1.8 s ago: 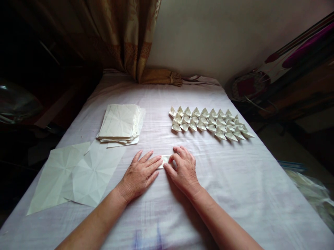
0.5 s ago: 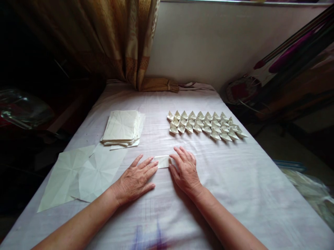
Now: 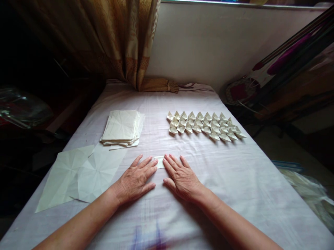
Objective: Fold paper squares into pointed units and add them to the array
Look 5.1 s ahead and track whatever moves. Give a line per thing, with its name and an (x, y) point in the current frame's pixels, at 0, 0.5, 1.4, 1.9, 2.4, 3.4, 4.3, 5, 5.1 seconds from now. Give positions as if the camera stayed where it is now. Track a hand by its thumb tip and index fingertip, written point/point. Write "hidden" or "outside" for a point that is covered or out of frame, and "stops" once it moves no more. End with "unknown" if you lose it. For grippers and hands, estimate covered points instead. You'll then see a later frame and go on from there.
left hand: (154, 185)/(158, 171) (168, 180)/(165, 165) (158, 172)/(161, 164) (164, 181)/(164, 167) (163, 182)/(163, 170) (154, 170)/(160, 165) (156, 173)/(159, 174) (156, 172)/(156, 174) (155, 172)/(156, 174)
right hand: (163, 179)/(162, 161) (167, 177)/(166, 160) (170, 177)/(167, 162) (162, 175)/(162, 162) (166, 171)/(168, 157) (172, 170)/(170, 170) (170, 172)/(165, 167) (167, 170)/(165, 169) (167, 169)/(165, 169)

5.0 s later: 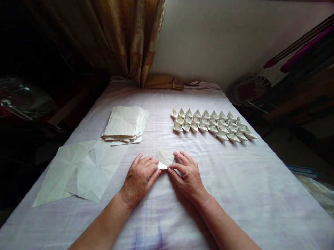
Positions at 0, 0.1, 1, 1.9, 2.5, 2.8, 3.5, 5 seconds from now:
left hand: (158, 171)/(158, 173) (158, 170)/(158, 172) (157, 167)/(157, 169) (158, 166)/(156, 171) (158, 166)/(156, 170) (158, 165)/(155, 170) (158, 166)/(155, 170) (158, 166)/(159, 165)

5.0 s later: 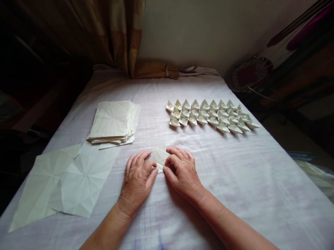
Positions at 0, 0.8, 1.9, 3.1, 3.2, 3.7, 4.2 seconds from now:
small folded white paper: (160, 160) (159, 161) (160, 160) (161, 159) (161, 160) (156, 166) (151, 178)
left hand: (154, 168)/(156, 167) (152, 187)/(155, 174) (159, 187)/(157, 177) (159, 176)/(162, 170) (159, 172)/(162, 168) (146, 177)/(152, 174) (142, 183)/(148, 180)
right hand: (167, 168)/(166, 168) (166, 167)/(166, 169) (166, 167)/(166, 169) (174, 170)/(164, 163) (177, 170)/(164, 161) (164, 172)/(161, 173) (159, 186)/(155, 188)

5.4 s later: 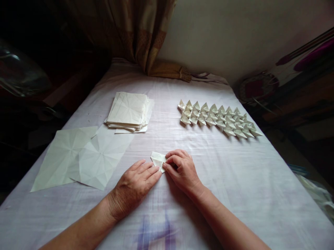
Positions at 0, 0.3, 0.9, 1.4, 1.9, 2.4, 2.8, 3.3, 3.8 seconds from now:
left hand: (153, 178)/(161, 173) (156, 180)/(162, 176) (157, 180)/(162, 176) (156, 179)/(163, 175) (155, 179)/(164, 175) (156, 179)/(164, 174) (157, 178)/(164, 175) (155, 179)/(164, 176) (164, 178)/(163, 176)
right hand: (165, 163)/(167, 166) (164, 163)/(166, 166) (165, 163)/(166, 166) (166, 163)/(165, 166) (167, 163)/(166, 165) (166, 166)/(166, 165) (176, 162)/(176, 159) (169, 165)/(170, 160) (173, 164)/(172, 160)

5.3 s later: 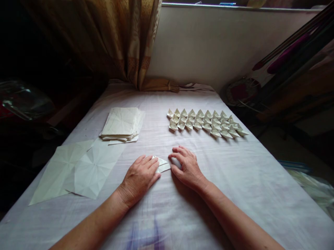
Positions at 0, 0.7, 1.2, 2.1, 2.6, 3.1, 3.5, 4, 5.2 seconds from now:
left hand: (159, 172)/(161, 164) (160, 173)/(161, 163) (154, 171)/(156, 168) (148, 165)/(146, 167) (155, 170)/(160, 167) (143, 174)/(152, 169) (139, 175)/(151, 171) (156, 164)/(156, 158) (155, 160)/(158, 162)
right hand: (175, 165)/(170, 158) (169, 166)/(164, 165) (168, 165)/(165, 165) (167, 159)/(168, 164) (167, 159)/(167, 163) (160, 163)/(164, 161) (169, 159)/(170, 158) (170, 159)/(171, 158) (169, 157)/(166, 161)

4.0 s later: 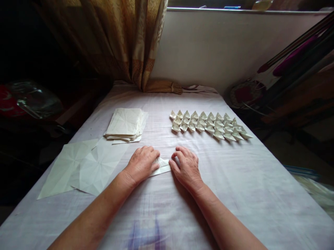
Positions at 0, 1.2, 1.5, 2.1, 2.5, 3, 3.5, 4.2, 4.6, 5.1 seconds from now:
left hand: (157, 164)/(158, 158) (157, 160)/(160, 162) (149, 173)/(151, 174) (148, 167)/(146, 172) (148, 168)/(146, 172) (148, 168)/(144, 174) (149, 168)/(148, 169) (145, 169)/(145, 171) (148, 172)/(150, 167) (150, 189)/(152, 168)
right hand: (172, 160)/(172, 159) (171, 158)/(168, 161) (164, 172)/(162, 173) (167, 165)/(169, 169) (167, 165)/(170, 170) (167, 165)/(170, 169) (158, 167)/(163, 171) (168, 166)/(170, 168) stops

